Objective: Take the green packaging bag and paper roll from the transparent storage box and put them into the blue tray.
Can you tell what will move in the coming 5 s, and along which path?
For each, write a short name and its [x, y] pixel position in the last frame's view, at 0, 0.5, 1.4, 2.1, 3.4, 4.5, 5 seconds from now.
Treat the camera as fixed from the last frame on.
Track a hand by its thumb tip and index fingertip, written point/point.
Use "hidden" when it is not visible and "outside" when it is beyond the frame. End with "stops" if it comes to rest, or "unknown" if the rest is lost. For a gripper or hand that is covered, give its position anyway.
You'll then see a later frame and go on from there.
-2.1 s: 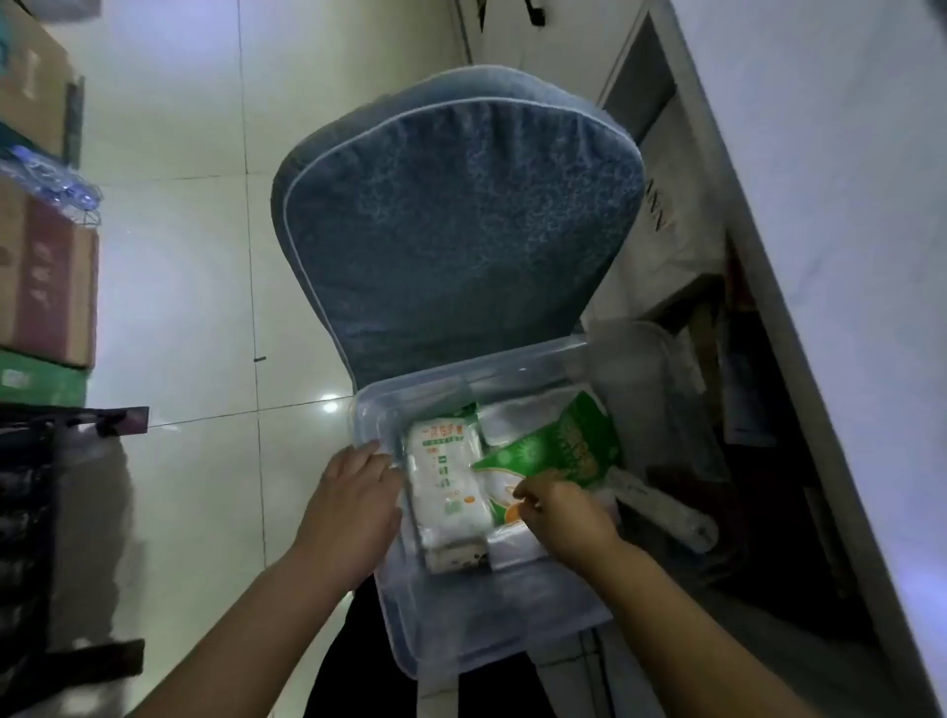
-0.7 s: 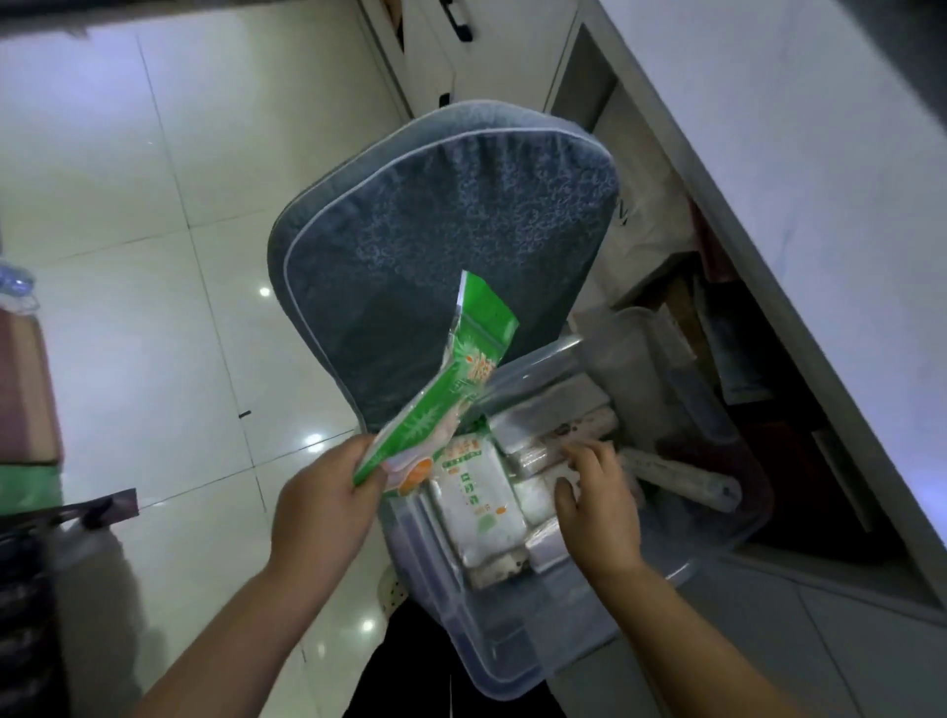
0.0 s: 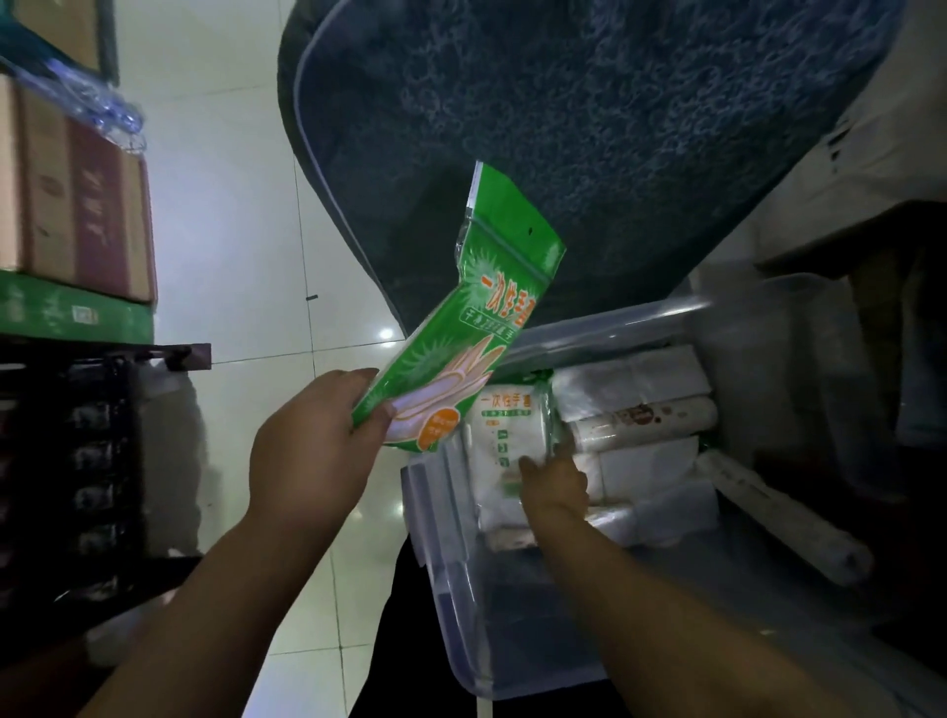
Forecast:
green disposable glove packet: [466, 326] [471, 397] [352, 360] hidden hidden hidden hidden
green disposable glove packet with clear back: [507, 452] [597, 464] hidden hidden hidden hidden hidden
left hand: [384, 398]/[387, 388] [427, 491]/[436, 430] outside unknown
right hand: [525, 460]/[551, 449] [601, 466]/[640, 506] unknown

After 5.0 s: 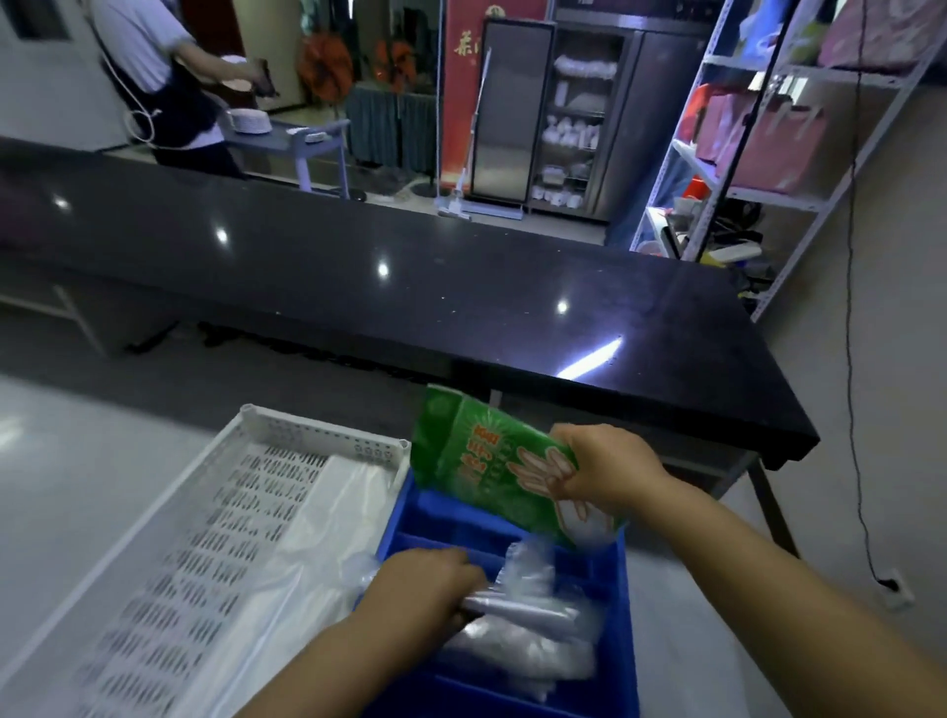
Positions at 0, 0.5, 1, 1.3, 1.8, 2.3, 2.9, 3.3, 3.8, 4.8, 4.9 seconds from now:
green disposable glove packet with clear back: [511, 471] [493, 496] [485, 500] [502, 494] stops
small folded clear plastic bundle: [503, 603] [501, 629] [491, 604] [518, 543] [527, 483] [507, 536] [489, 539] [500, 545] stops
left hand: [480, 599]/[471, 583] [464, 624]/[462, 608] [471, 595]/[462, 579] [507, 541]/[503, 522] [462, 501]/[486, 484] [458, 530]/[468, 530] [427, 516]/[439, 511] [388, 491]/[406, 482] outside outside outside
right hand: [548, 488]/[558, 463] [514, 495]/[510, 439] [498, 482]/[494, 461] [525, 558]/[508, 510] [557, 490]/[575, 489] [550, 583]/[540, 551] [549, 585]/[537, 556] [531, 504]/[518, 498] [281, 638]/[288, 632] outside outside

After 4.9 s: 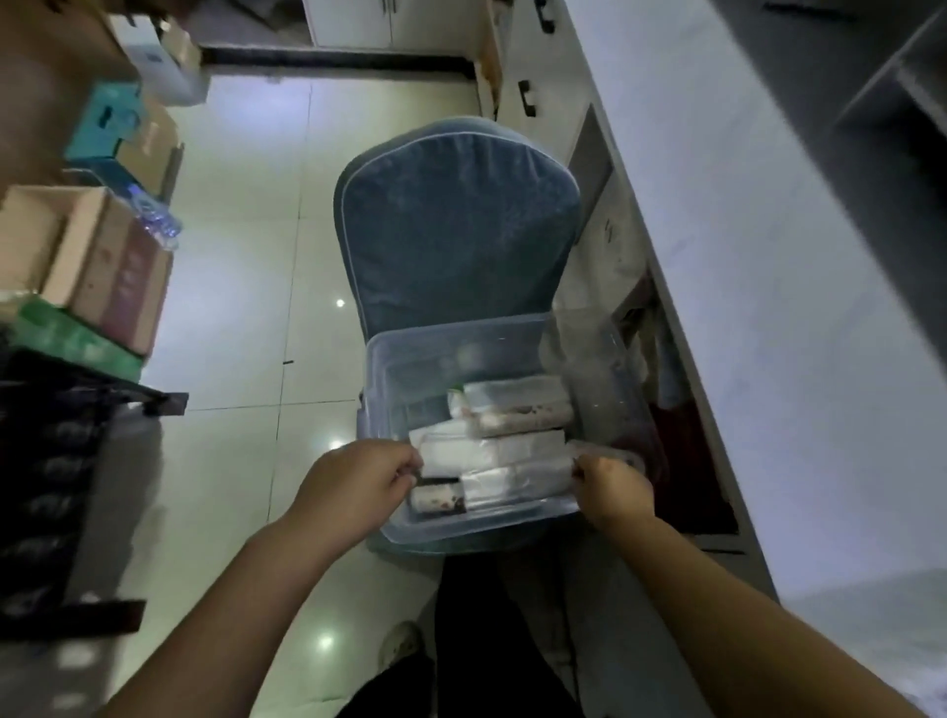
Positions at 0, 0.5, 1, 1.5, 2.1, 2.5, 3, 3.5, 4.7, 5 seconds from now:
white roll with printed label: [604, 453] [585, 428] [512, 390] [406, 407] [407, 406] [399, 390] [389, 362] [608, 514] outside outside
white roll with brown cartoon label: [518, 420] [518, 420] [518, 420] [518, 420] [528, 407] [472, 360] [534, 346] outside hidden hidden
left hand: [412, 472]/[424, 464] [464, 413]/[471, 410] [473, 411]/[480, 388] [409, 459]/[401, 418] [405, 445]/[398, 412] [408, 416]/[392, 391] [412, 392]/[379, 370] [624, 562]/[594, 509] outside outside
right hand: [583, 473]/[575, 469] [598, 441]/[595, 436] [529, 426]/[513, 398] [488, 396]/[492, 385] [496, 413]/[483, 401] [481, 383]/[479, 351] [513, 379]/[550, 335] outside outside outside

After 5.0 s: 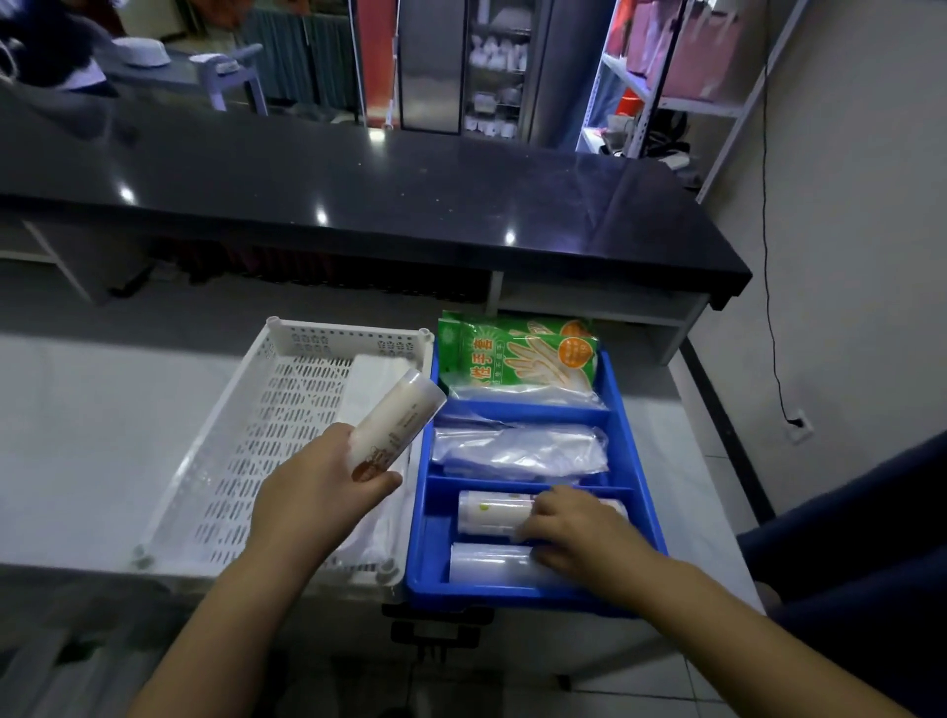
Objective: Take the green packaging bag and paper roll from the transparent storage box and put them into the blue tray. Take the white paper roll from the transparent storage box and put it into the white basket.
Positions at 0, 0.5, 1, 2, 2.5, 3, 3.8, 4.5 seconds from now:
white roll with printed label: [379, 441] [363, 439] [453, 454] [564, 568] [528, 562] hidden hidden hidden
cling film roll: [518, 565] [516, 548] [608, 470] [629, 415] [523, 440] [556, 535] [456, 532] hidden
left hand: [396, 471]/[362, 451] [380, 470]/[346, 446] [464, 495]/[438, 453] [532, 612]/[518, 573] [476, 566]/[448, 558] [402, 476]/[408, 474] outside outside
right hand: [526, 547]/[505, 526] [459, 552]/[461, 534] [600, 443]/[630, 391] [596, 433]/[631, 372] [511, 468]/[511, 407] [472, 548]/[442, 495] [180, 585]/[161, 560] outside

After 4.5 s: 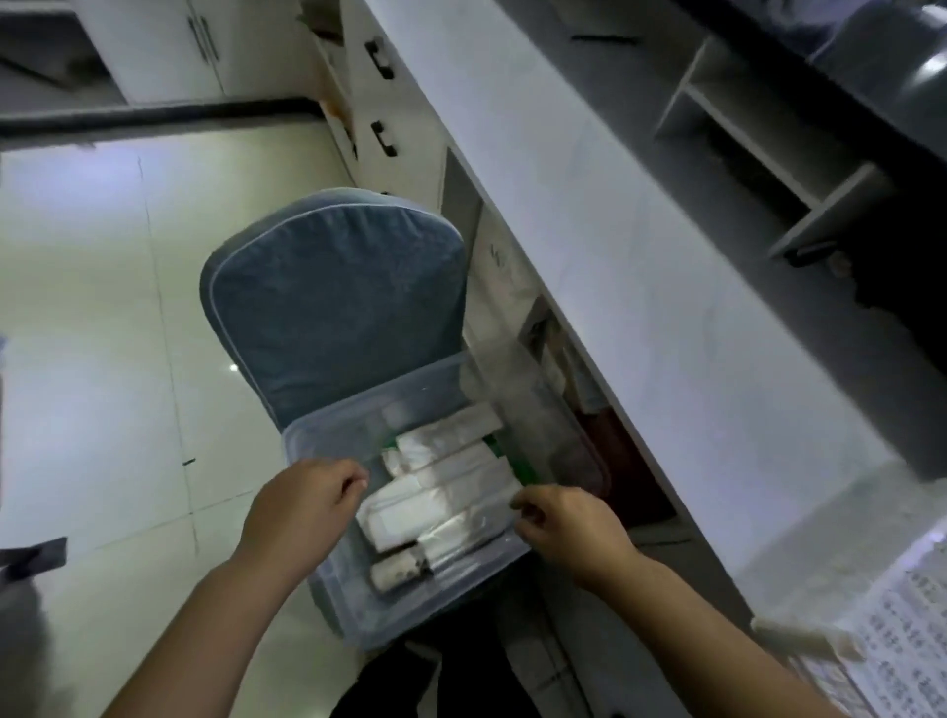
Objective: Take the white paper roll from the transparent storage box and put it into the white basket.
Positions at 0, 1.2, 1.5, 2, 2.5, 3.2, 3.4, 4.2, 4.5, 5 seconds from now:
banded bundle of translucent bags: [471, 529] [433, 487] [381, 458] [344, 448] [327, 441] [354, 404] [409, 392] outside outside outside
banded bundle of white bags: [448, 435] [448, 435] [448, 435] [448, 435] [451, 434] [428, 419] [463, 427] outside outside outside
left hand: [360, 477]/[368, 483] [381, 498]/[387, 485] [381, 470]/[368, 462] [341, 455]/[337, 450] [322, 443]/[319, 436] [359, 404]/[359, 386] [417, 401]/[433, 401] outside outside outside
right hand: [511, 519]/[509, 500] [438, 484]/[448, 486] [380, 457]/[382, 456] [441, 442]/[437, 441] [442, 439]/[438, 445] [435, 410]/[419, 388] [472, 424]/[462, 403] outside outside outside

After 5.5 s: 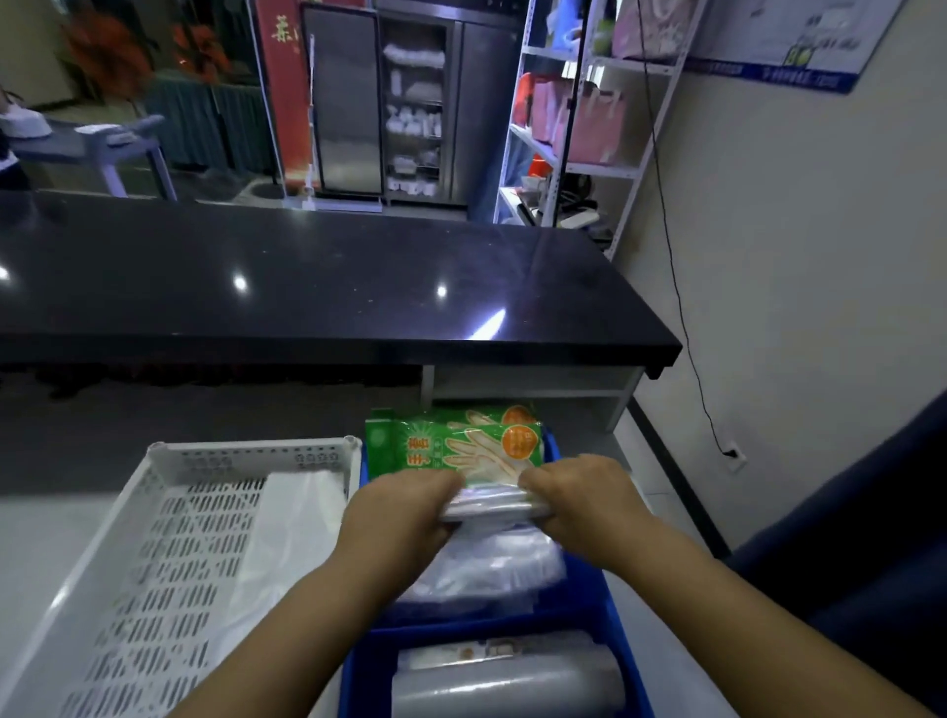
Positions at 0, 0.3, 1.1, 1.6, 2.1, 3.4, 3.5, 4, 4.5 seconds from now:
banded bundle of translucent bags: [493, 508] [548, 459] [525, 429] [468, 439] [438, 562] [466, 543] [470, 543] [458, 542] [440, 553]
banded bundle of white bags: [493, 496] [552, 443] [527, 413] [470, 422] [435, 549] [463, 524] [467, 524] [450, 524] [434, 533]
crinkled clear plastic bags: [485, 563] [485, 563] [490, 579] [494, 581] [501, 598] [470, 588] stops
left hand: [463, 513]/[463, 476] [468, 540]/[463, 541] [465, 586]/[456, 543] [477, 578]/[476, 580] [461, 601]/[480, 565] [393, 560]/[415, 535] [400, 556]/[418, 531] [400, 567]/[415, 559] [368, 580]/[382, 553]
right hand: [520, 507]/[523, 486] [583, 471]/[596, 469] [561, 439]/[568, 436] [508, 452]/[516, 445] [489, 555]/[493, 552] [516, 551]/[509, 532] [519, 557]/[508, 526] [488, 528]/[482, 510] [476, 537]/[485, 541]

